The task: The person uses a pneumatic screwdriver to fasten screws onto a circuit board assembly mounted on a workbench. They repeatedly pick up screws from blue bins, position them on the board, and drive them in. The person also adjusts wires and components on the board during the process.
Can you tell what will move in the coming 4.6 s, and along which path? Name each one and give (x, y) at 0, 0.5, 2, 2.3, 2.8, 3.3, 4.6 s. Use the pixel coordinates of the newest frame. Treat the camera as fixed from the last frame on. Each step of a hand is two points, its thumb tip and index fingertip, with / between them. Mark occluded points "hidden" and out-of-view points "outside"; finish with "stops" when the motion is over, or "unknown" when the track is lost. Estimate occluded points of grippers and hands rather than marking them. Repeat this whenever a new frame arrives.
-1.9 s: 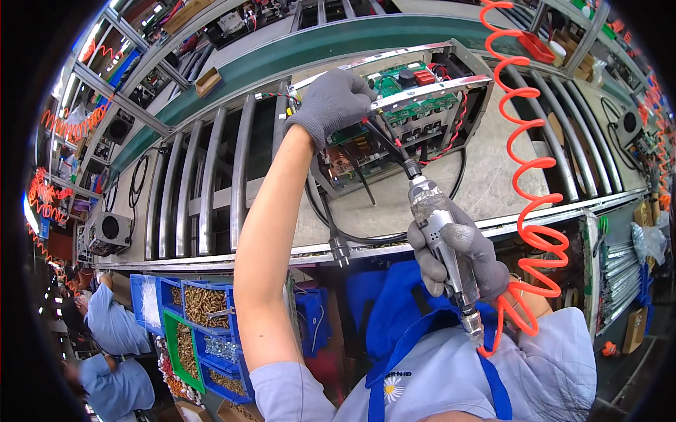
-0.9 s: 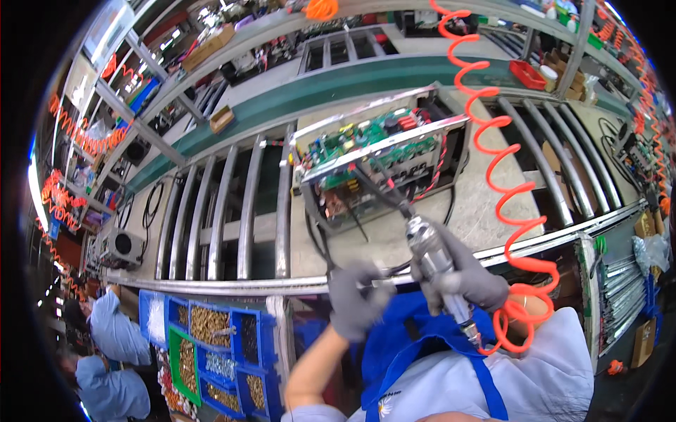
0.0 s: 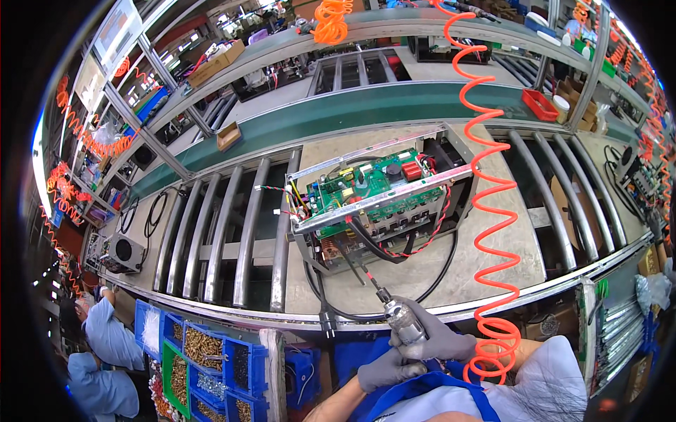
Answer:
silver pneumatic screwdriver: (408, 327) (408, 329) (411, 327) (411, 327) (410, 327) (408, 330) (428, 340)
left hand: (425, 372)/(435, 352) (426, 371)/(434, 350) (430, 373)/(426, 364) (431, 372)/(429, 365) (431, 372)/(431, 366) (429, 373)/(430, 368) (440, 378)/(440, 379)
right hand: (403, 353)/(393, 300) (404, 353)/(392, 300) (404, 352)/(395, 301) (407, 352)/(396, 302) (406, 351)/(394, 302) (403, 353)/(392, 304) (425, 355)/(413, 319)

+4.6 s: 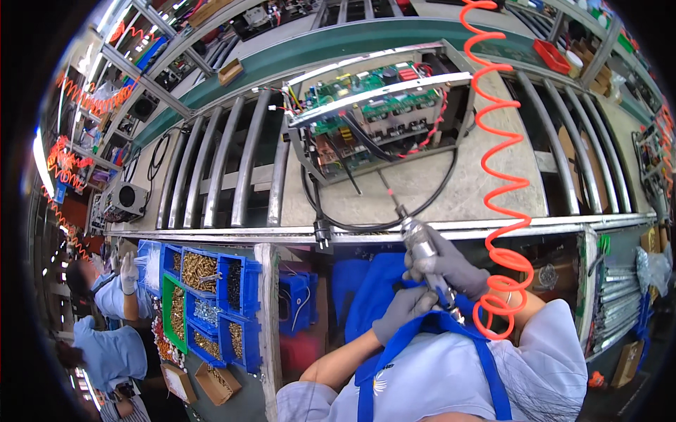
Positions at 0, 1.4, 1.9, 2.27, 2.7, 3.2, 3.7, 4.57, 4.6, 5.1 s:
silver pneumatic screwdriver: (424, 252) (573, 238) (573, 238) hidden hidden hidden hidden hidden hidden hidden
metal chassis with circuit boards: (375, 114) (375, 114) (375, 114) (378, 120) (369, 115) (364, 105) (367, 102) (364, 105) (363, 105) (352, 114)
left hand: (435, 300)/(435, 304) (337, 215)/(329, 199) (327, 209)/(314, 197) (326, 207)/(306, 195) (334, 203)/(307, 188) (329, 205)/(307, 192) (330, 203)/(311, 193) (330, 205)/(314, 192) (330, 205)/(314, 193) (325, 210)/(310, 197)
right hand: (419, 265)/(409, 230) (535, 255)/(529, 253) (477, 182)/(485, 153) (402, 113)/(399, 67) (347, 69)/(352, 51) (334, 57)/(346, 44) (335, 55)/(344, 41) (332, 59)/(347, 45) (331, 59)/(347, 45) (324, 68)/(344, 53)

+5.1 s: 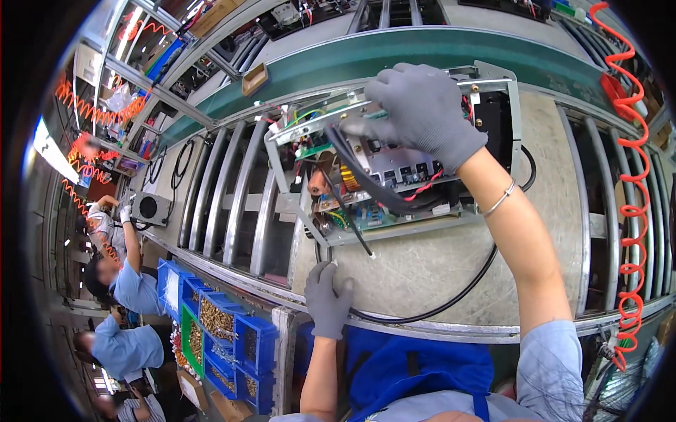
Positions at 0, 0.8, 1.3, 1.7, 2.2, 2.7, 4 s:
metal chassis with circuit boards: (393, 164) (404, 162) (416, 145) (420, 145) (402, 155) stops
right hand: (354, 128)/(386, 102) (360, 122)/(386, 94) (370, 98)/(394, 80) (369, 100)/(393, 81) (366, 105)/(384, 82) (359, 106)/(391, 90) (366, 100)/(389, 84)

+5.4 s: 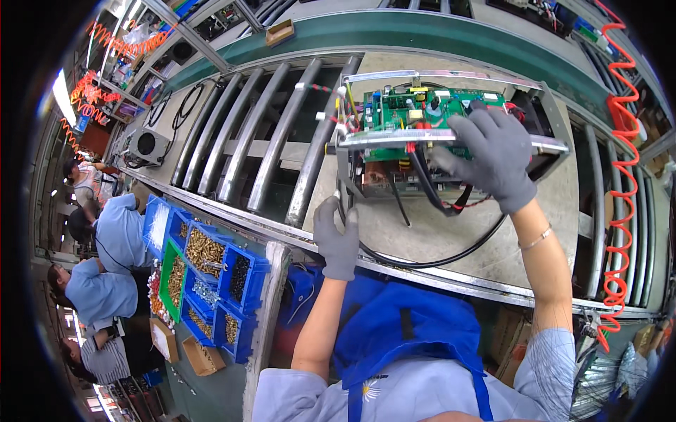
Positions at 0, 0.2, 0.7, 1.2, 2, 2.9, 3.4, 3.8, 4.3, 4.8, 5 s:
metal chassis with circuit boards: (438, 142) (441, 138) (435, 133) (439, 136) (429, 147) (421, 135) (421, 132) (416, 123) (405, 125) stops
left hand: (354, 213)/(336, 201) (366, 209)/(346, 192) (350, 180)/(357, 174) (345, 162)/(351, 157) (341, 153)/(348, 155) (355, 231)/(326, 215) (390, 234)/(371, 216) (385, 230)/(377, 214) (396, 242)/(389, 224) stops
right hand: (435, 151)/(460, 130) (433, 149)/(457, 128) (427, 146)/(434, 112) (359, 110)/(357, 102) (353, 110)/(345, 103) (503, 136)/(503, 102) (500, 130)/(494, 106) (487, 119)/(483, 95) (488, 111)/(482, 88) (491, 105)/(482, 83) (487, 106)/(479, 84)

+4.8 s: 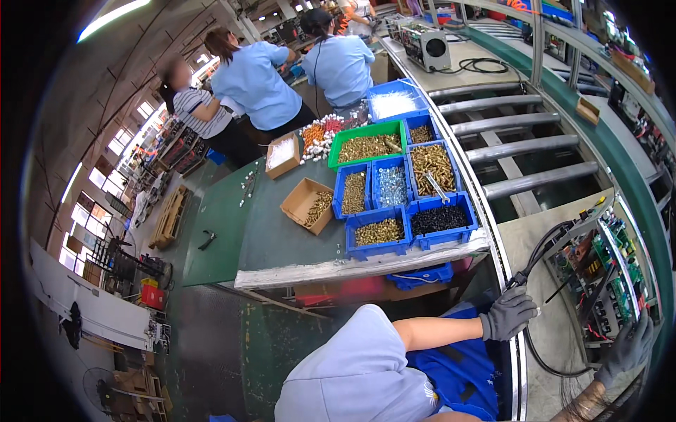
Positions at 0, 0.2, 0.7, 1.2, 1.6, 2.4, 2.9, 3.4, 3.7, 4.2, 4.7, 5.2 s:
metal chassis with circuit boards: (597, 280) (598, 277) (606, 282) (604, 282) (603, 283) (601, 280) (595, 293) stops
small silver wrench: (436, 187) (436, 187) (436, 187) (436, 187) (436, 187) (436, 187) (437, 182) (451, 215) (445, 318) (478, 338) (472, 313) (438, 290)
left hand: (525, 326)/(536, 312) (524, 324)/(536, 310) (527, 328)/(538, 315) (527, 332)/(538, 317) (526, 327)/(537, 315) (518, 334)/(530, 323) (462, 214)/(472, 200) (439, 230)/(456, 211) (433, 304)/(437, 304) (396, 254)/(409, 265) (387, 260)/(397, 268) (378, 269)/(386, 275)
right hand: (638, 324)/(649, 309) (636, 322)/(648, 307) (640, 318)/(652, 304) (642, 318)/(651, 305) (638, 324)/(650, 308) (635, 334)/(645, 320) (613, 335)/(635, 328) (497, 317)/(519, 292) (445, 333)/(442, 332) (474, 350)/(463, 346) (470, 324)/(461, 323) (439, 293)/(434, 290)

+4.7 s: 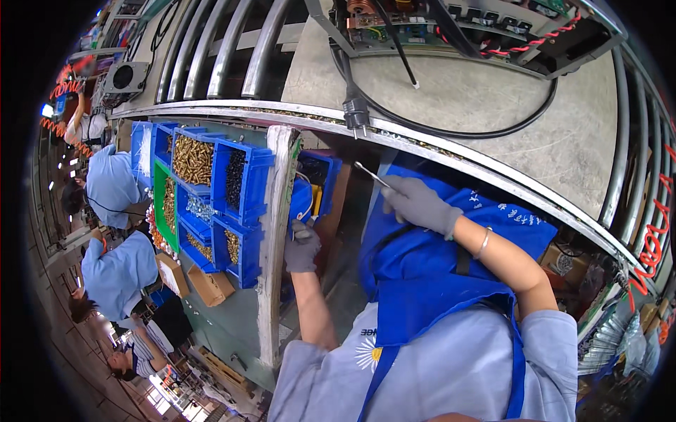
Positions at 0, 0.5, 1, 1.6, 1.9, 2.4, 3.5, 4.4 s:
small silver wrench: (376, 177) (342, 185) hidden hidden hidden hidden hidden hidden
blue plastic tool bin: (313, 188) (316, 197) (323, 212) (323, 213) (328, 202) (330, 200) (347, 195) (345, 192)
left hand: (287, 225)/(302, 216) (292, 239)/(300, 235) (301, 246)/(322, 236) (297, 246)/(318, 237) (299, 238)/(309, 228) (293, 205)/(296, 192) (334, 199)/(323, 194) (353, 194)/(346, 190)
right hand: (384, 191)/(381, 196) (343, 189)/(341, 190) (327, 185)/(333, 187) (332, 182)/(341, 187) (344, 182)/(349, 191) (304, 181)/(303, 177) (329, 175)/(321, 167) (307, 164)/(307, 167)

